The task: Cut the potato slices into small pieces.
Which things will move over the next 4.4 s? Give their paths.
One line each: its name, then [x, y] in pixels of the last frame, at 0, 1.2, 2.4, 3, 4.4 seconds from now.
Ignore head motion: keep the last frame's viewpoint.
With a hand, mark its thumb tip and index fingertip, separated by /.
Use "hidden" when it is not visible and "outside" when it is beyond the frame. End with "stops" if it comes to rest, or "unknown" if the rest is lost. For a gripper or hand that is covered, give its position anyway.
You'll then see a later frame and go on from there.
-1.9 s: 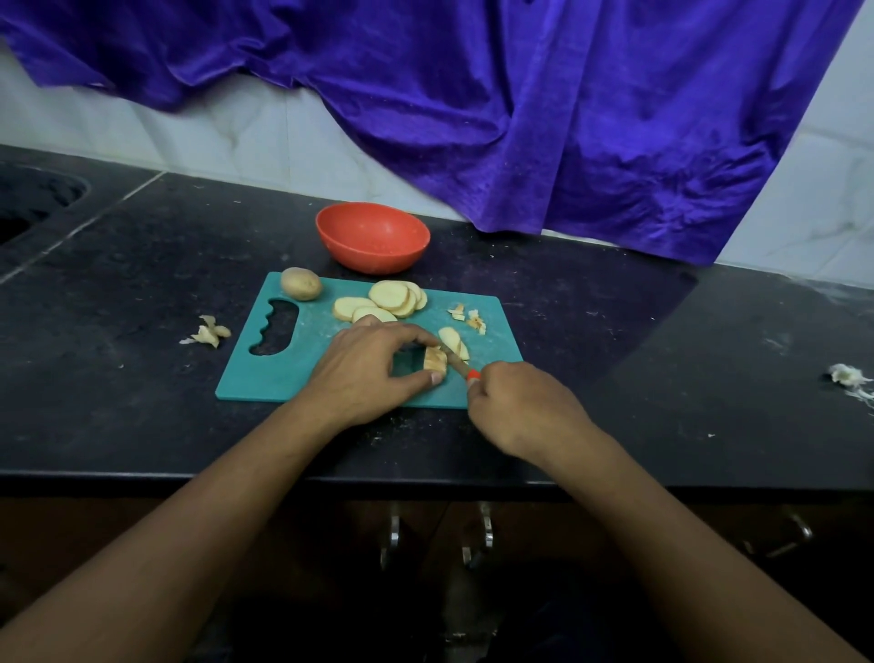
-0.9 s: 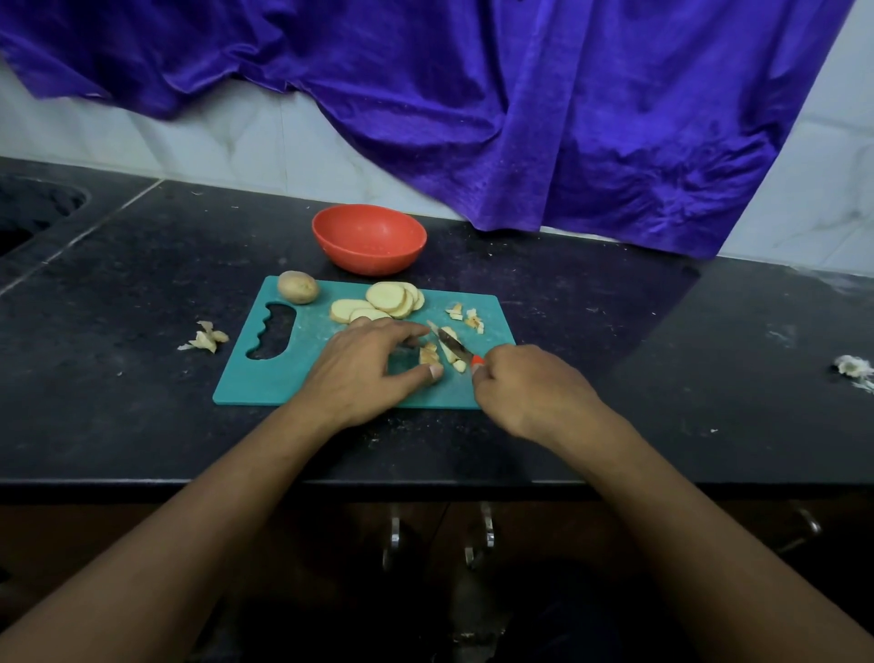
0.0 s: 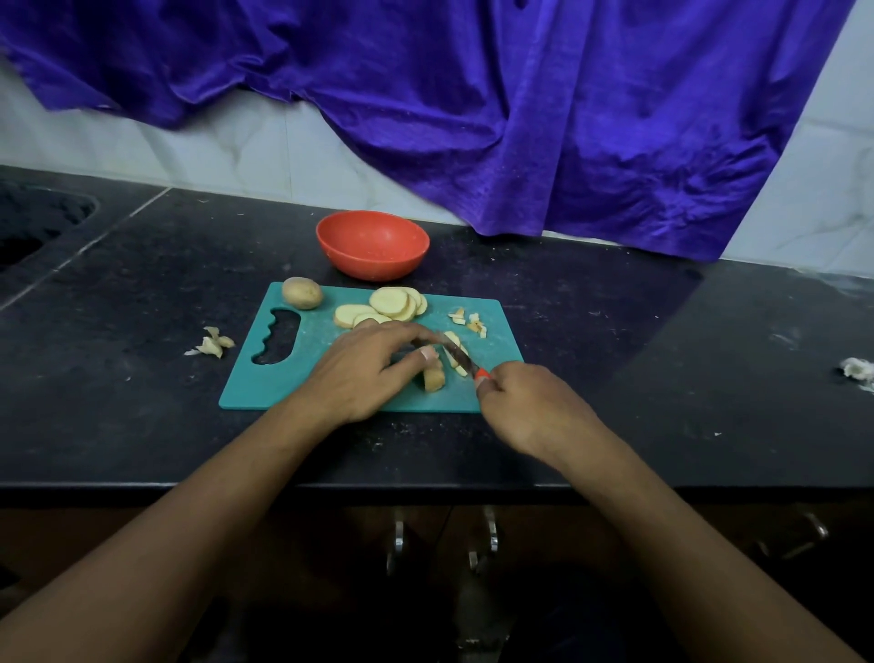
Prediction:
small knife with orange handle: [474, 369] [463, 385] [453, 366] [446, 364] [451, 398]
left hand: [430, 349]/[442, 339] [437, 381]/[438, 347] [435, 379]/[429, 350] [431, 379]/[429, 352] [427, 373]/[419, 359]
right hand: [472, 374]/[480, 404] [461, 389]/[469, 422] [453, 376]/[465, 389] [441, 373]/[457, 382] [452, 424]/[461, 421]

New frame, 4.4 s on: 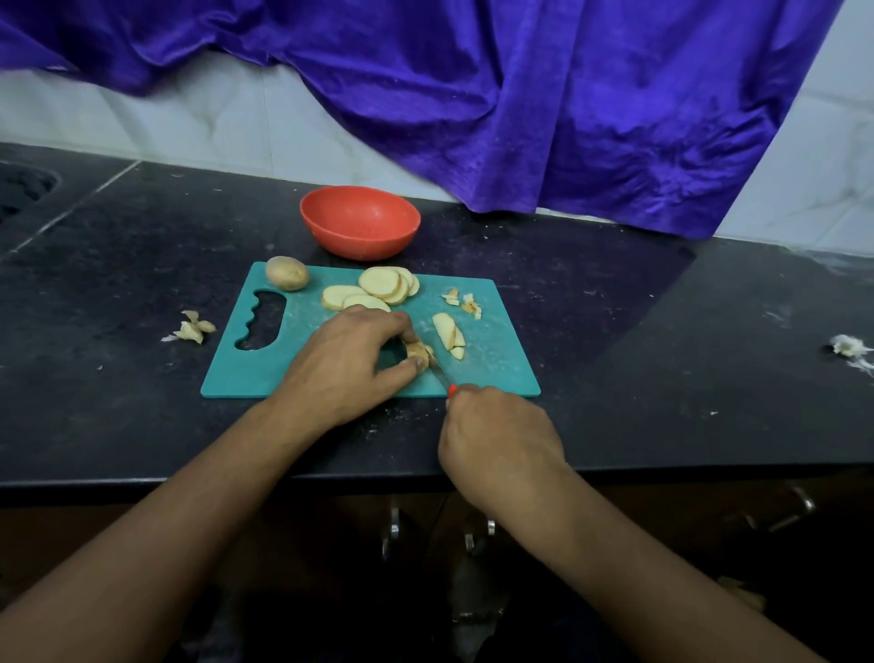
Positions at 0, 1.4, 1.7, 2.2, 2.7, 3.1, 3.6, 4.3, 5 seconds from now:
small knife with orange handle: [447, 383] [439, 362] [438, 366] [443, 378] [436, 374] [436, 372] [459, 358] [460, 359] [457, 370]
small pale chunk with brown skin: [419, 354] [419, 354] [418, 355] [418, 354] [417, 354] [409, 354] [401, 356] stops
left hand: [421, 357]/[413, 343] [424, 357]/[419, 340] [423, 356]/[417, 339] [425, 356]/[414, 336] [422, 354]/[415, 334] [416, 348]/[405, 333] [380, 332]/[392, 319] [384, 336]/[396, 331] [412, 326]/[409, 316]
right hand: [449, 409]/[457, 406] [430, 383]/[438, 400] [430, 388]/[439, 402] [434, 392]/[443, 418] [432, 401]/[443, 400] [433, 400]/[442, 396] [458, 359]/[462, 400] [456, 364]/[468, 383] [457, 379]/[467, 393]

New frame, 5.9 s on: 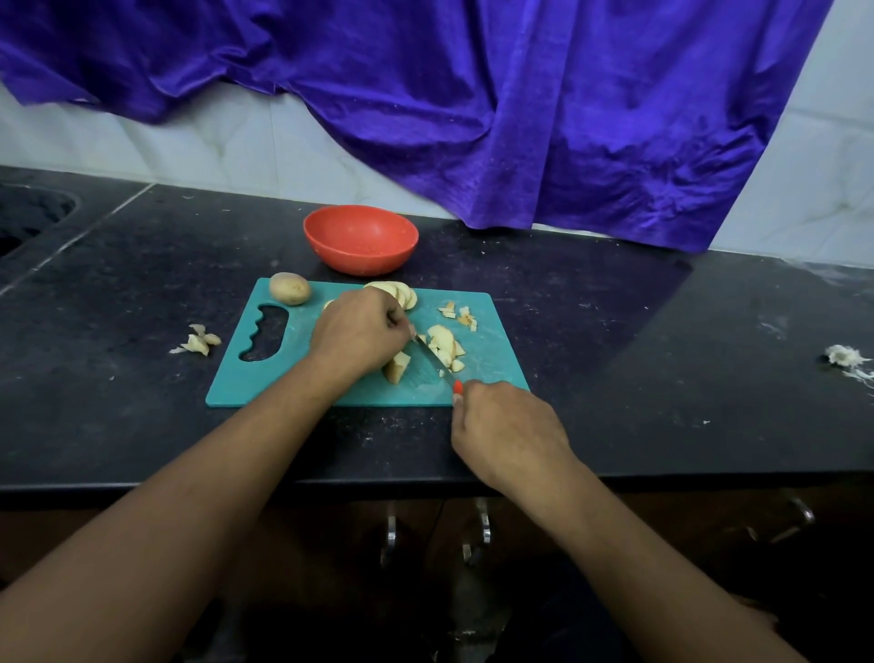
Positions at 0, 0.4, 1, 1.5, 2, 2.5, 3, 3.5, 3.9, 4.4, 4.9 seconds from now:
small knife with orange handle: [452, 380] [461, 376] [462, 377] [455, 364] [441, 364] [469, 364] [493, 360] [492, 367] [483, 354] [497, 349] [506, 346]
left hand: [409, 327]/[405, 335] [416, 324]/[407, 331] [397, 323]/[406, 330] [402, 326]/[408, 333] [401, 329]/[406, 335] [409, 319]/[412, 326] [420, 328]/[413, 325] [449, 342]/[446, 320] [433, 333]/[432, 332] [452, 326]/[444, 322] [473, 342]/[464, 333]
right hand: [451, 391]/[461, 402] [459, 379]/[473, 416] [461, 381]/[472, 417] [451, 370]/[457, 399] [439, 376]/[450, 384] [471, 365]/[479, 403] [493, 363]/[495, 405] [487, 373]/[497, 396] [482, 358]/[492, 385] [495, 353]/[494, 384] [504, 347]/[502, 384]

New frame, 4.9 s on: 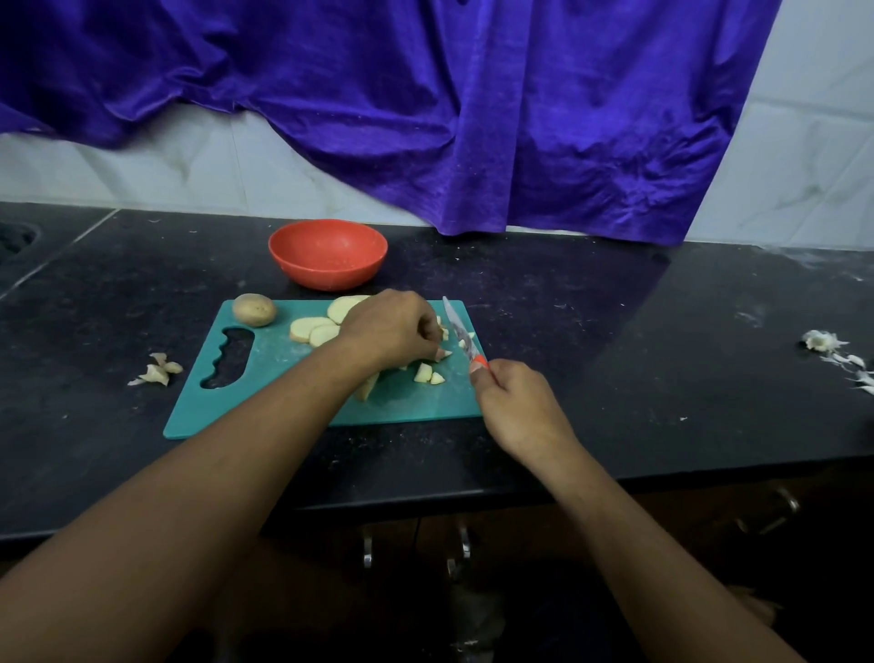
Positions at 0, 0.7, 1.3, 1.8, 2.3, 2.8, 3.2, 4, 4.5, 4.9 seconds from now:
small knife with orange handle: [474, 355] [476, 357] [448, 389] [445, 361] [446, 358] [436, 368] [426, 374] [401, 381] [391, 378] [394, 388]
pile of small pale cut pieces: [430, 366] [420, 352] [413, 345] [425, 332] stops
left hand: [443, 352]/[434, 344] [423, 336]/[430, 329] [368, 323]/[375, 313] [361, 347]/[368, 338] [382, 387]/[366, 366] [372, 373]/[371, 358] [367, 381]/[380, 352] [378, 382]/[363, 363] [377, 380]/[368, 356] [376, 381]/[367, 368]
right hand: [471, 357]/[472, 395] [472, 357]/[473, 397] [448, 396]/[467, 430] [447, 363]/[470, 387] [445, 362]/[465, 396] [433, 375]/[449, 408] [422, 382]/[436, 412] [400, 386]/[413, 412] [387, 385]/[402, 408] [392, 403]/[408, 409]

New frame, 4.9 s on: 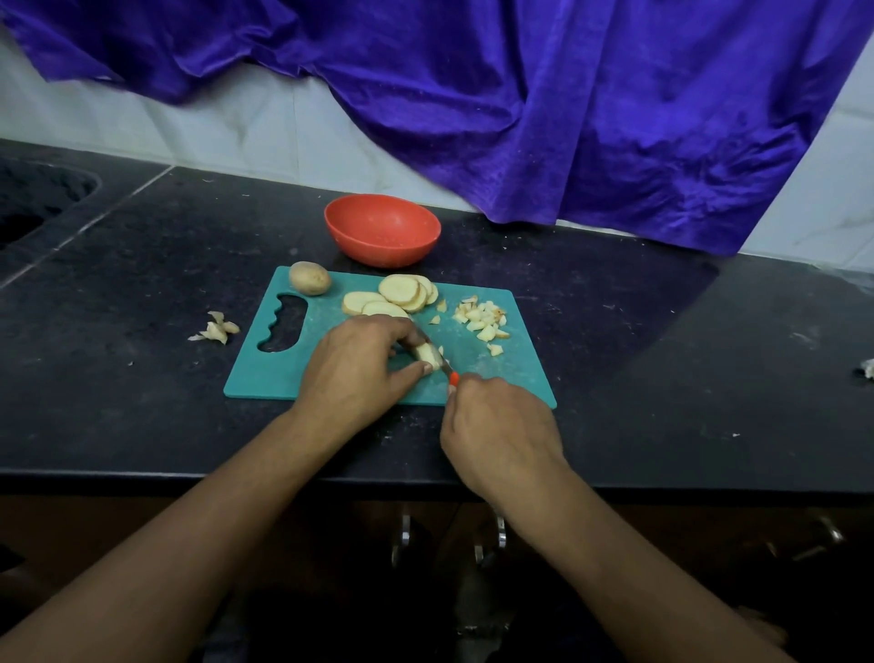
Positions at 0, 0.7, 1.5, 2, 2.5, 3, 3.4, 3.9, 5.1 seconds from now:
small knife with orange handle: [449, 372] [466, 395] [449, 369] [443, 378] [484, 359] [460, 386] [501, 337] [523, 329] [529, 325]
small pale chunk with brown skin: [429, 357] [425, 356] [424, 358] [425, 357] [421, 355] [422, 350] [455, 333] hidden hidden
pile of small pale cut pieces: [482, 319] [482, 319] [482, 319] [482, 319] [482, 319] [482, 319] [480, 326] [484, 330] [502, 326]
left hand: [430, 362]/[423, 348] [430, 363]/[420, 349] [426, 361]/[417, 346] [422, 362]/[418, 343] [418, 355]/[419, 325] [386, 336]/[391, 322] [403, 339]/[404, 327] [453, 333]/[464, 322] [487, 343]/[491, 337]
right hand: [447, 387]/[460, 393] [465, 404]/[476, 429] [447, 378]/[459, 401] [438, 397]/[452, 397] [482, 358]/[483, 400] [461, 390]/[479, 414] [503, 346]/[515, 381] [524, 341]/[530, 376] [527, 339]/[531, 375]

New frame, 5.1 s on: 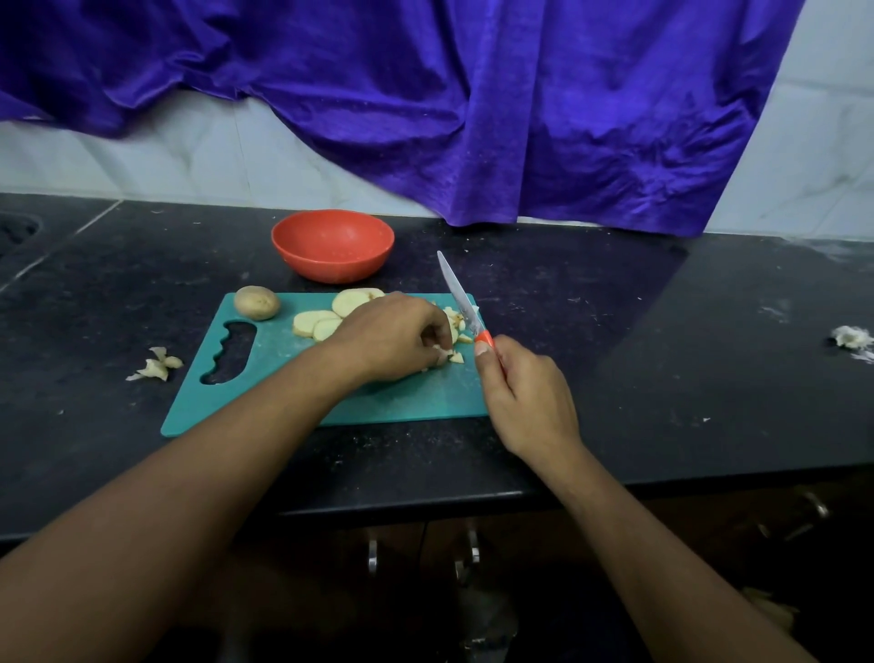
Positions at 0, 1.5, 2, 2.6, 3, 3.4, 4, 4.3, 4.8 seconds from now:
left hand: [443, 351]/[447, 344] [441, 319]/[443, 319] [445, 337]/[444, 327] [443, 332]/[448, 316] [436, 321]/[448, 305] [421, 317]/[446, 302] [422, 320]/[448, 313] [414, 324]/[439, 326] [436, 322]/[442, 307]

